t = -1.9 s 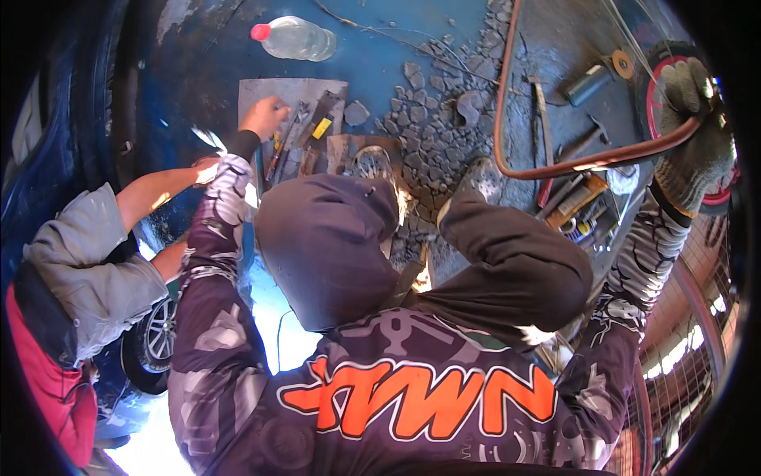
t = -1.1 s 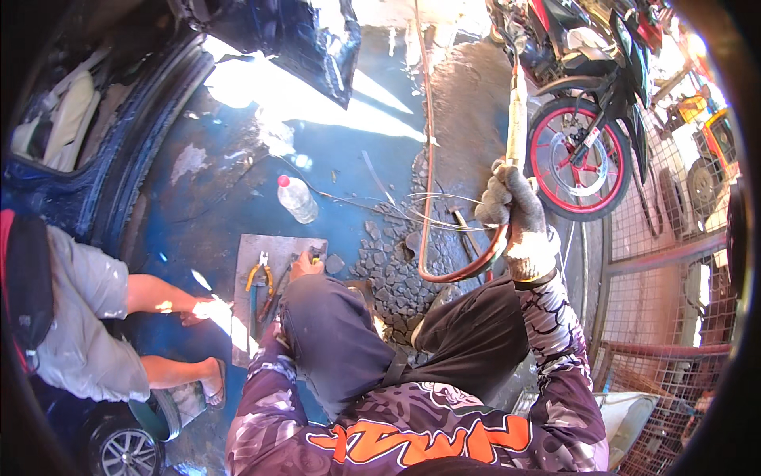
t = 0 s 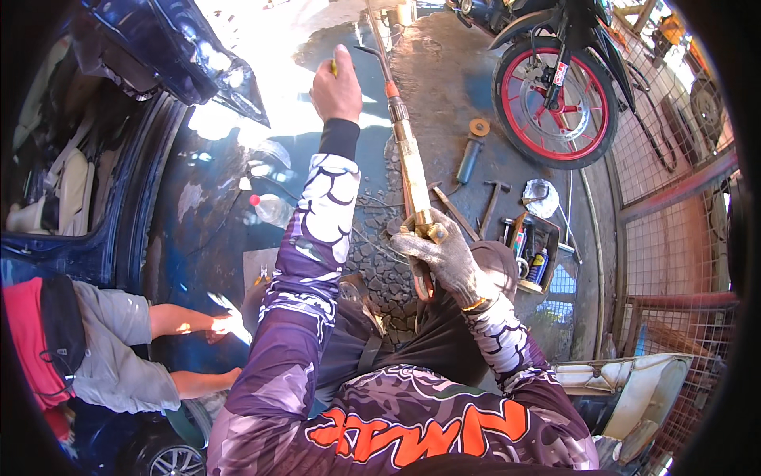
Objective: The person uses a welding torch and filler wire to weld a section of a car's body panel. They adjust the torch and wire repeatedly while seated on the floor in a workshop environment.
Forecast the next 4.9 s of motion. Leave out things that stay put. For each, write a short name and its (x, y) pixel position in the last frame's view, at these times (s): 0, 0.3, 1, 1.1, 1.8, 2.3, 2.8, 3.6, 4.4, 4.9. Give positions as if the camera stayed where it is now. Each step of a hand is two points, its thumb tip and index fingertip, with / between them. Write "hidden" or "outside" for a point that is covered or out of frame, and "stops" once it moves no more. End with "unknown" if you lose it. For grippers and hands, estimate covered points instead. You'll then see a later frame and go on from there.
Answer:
brass welding torch with hose: (410, 164) (411, 163) (405, 158) (406, 159) (409, 157) (403, 158) (400, 157) (401, 155) (446, 147) (451, 143)
yellow lighter: (334, 68) (332, 67) (328, 65) (334, 57) (343, 93) (335, 84) hidden hidden (287, 295) (282, 305)
left hand: (342, 50)/(349, 72) (341, 47)/(351, 69) (331, 52)/(347, 75) (333, 58)/(350, 76) (337, 88)/(356, 107) (331, 78)/(349, 96) (322, 75)/(342, 97) (331, 64)/(342, 79) (283, 293)/(280, 291) (257, 260)/(252, 255)
right hand: (397, 238)/(408, 233) (397, 238)/(409, 232) (392, 241)/(403, 227) (394, 241)/(403, 227) (397, 241)/(408, 228) (393, 242)/(404, 231) (393, 239)/(403, 229) (394, 237)/(402, 226) (448, 199)/(447, 194) (412, 189)/(413, 185)

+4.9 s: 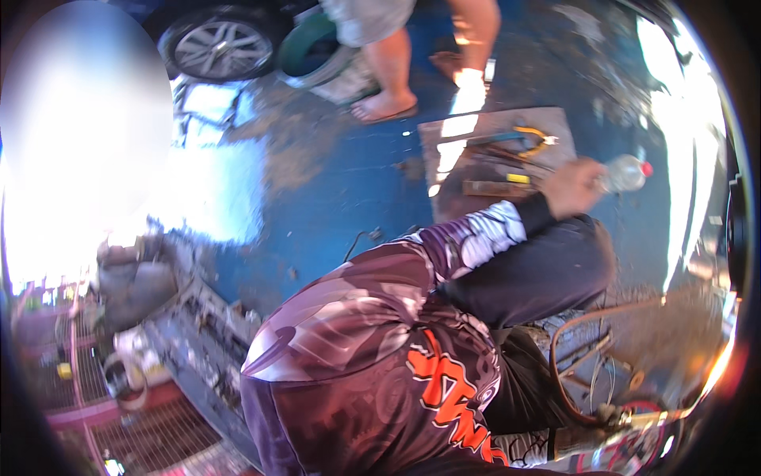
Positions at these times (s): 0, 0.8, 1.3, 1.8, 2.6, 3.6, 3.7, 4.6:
brass welding torch with hose: (644, 420) (622, 427) (627, 424) (628, 428) (628, 439) (634, 414) stops
looped thin filler wire: hidden hidden (636, 349) (623, 261) (625, 243) (642, 401) (643, 399) (631, 398)
left hand: (600, 191)/(601, 179) (598, 402)/(601, 399) (627, 345)/(623, 347) (627, 232)/(624, 230) (614, 218)/(609, 216) (610, 409)/(613, 405) stops
right hand: (630, 378)/(631, 371) (606, 428)/(614, 411) (609, 428)/(613, 411) (608, 431)/(618, 422) (603, 440)/(616, 431) (610, 434)/(619, 414) stops

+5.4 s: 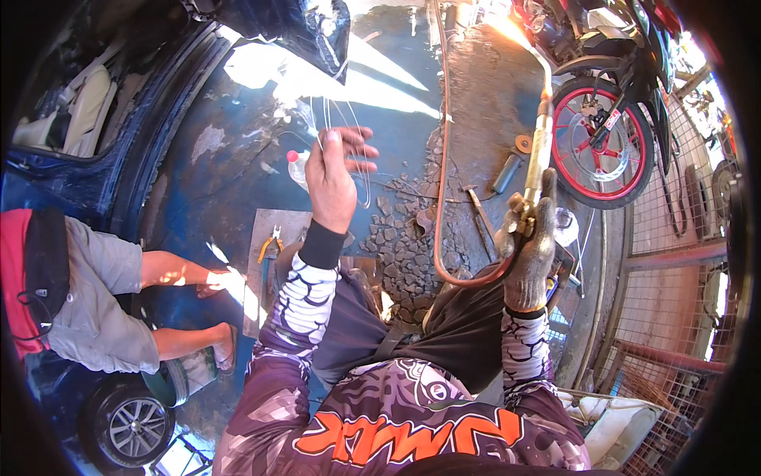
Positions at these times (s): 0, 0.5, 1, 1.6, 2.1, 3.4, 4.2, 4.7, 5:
brass welding torch with hose: (539, 155) (425, 106) (421, 124) (437, 97) (428, 99) stops
looped thin filler wire: (342, 140) (361, 129) (331, 132) (315, 106) stops
left hand: (330, 129)/(358, 138) (339, 100)/(363, 99) (321, 130)/(339, 118) (300, 94)/(325, 95) (305, 99)/(328, 101) (300, 100)/(329, 107) stops
right hand: (551, 201)/(547, 173) (484, 200)/(462, 141) (470, 192)/(453, 152) (477, 164)/(465, 131) (461, 166)/(452, 132) (462, 158)/(453, 123) stops

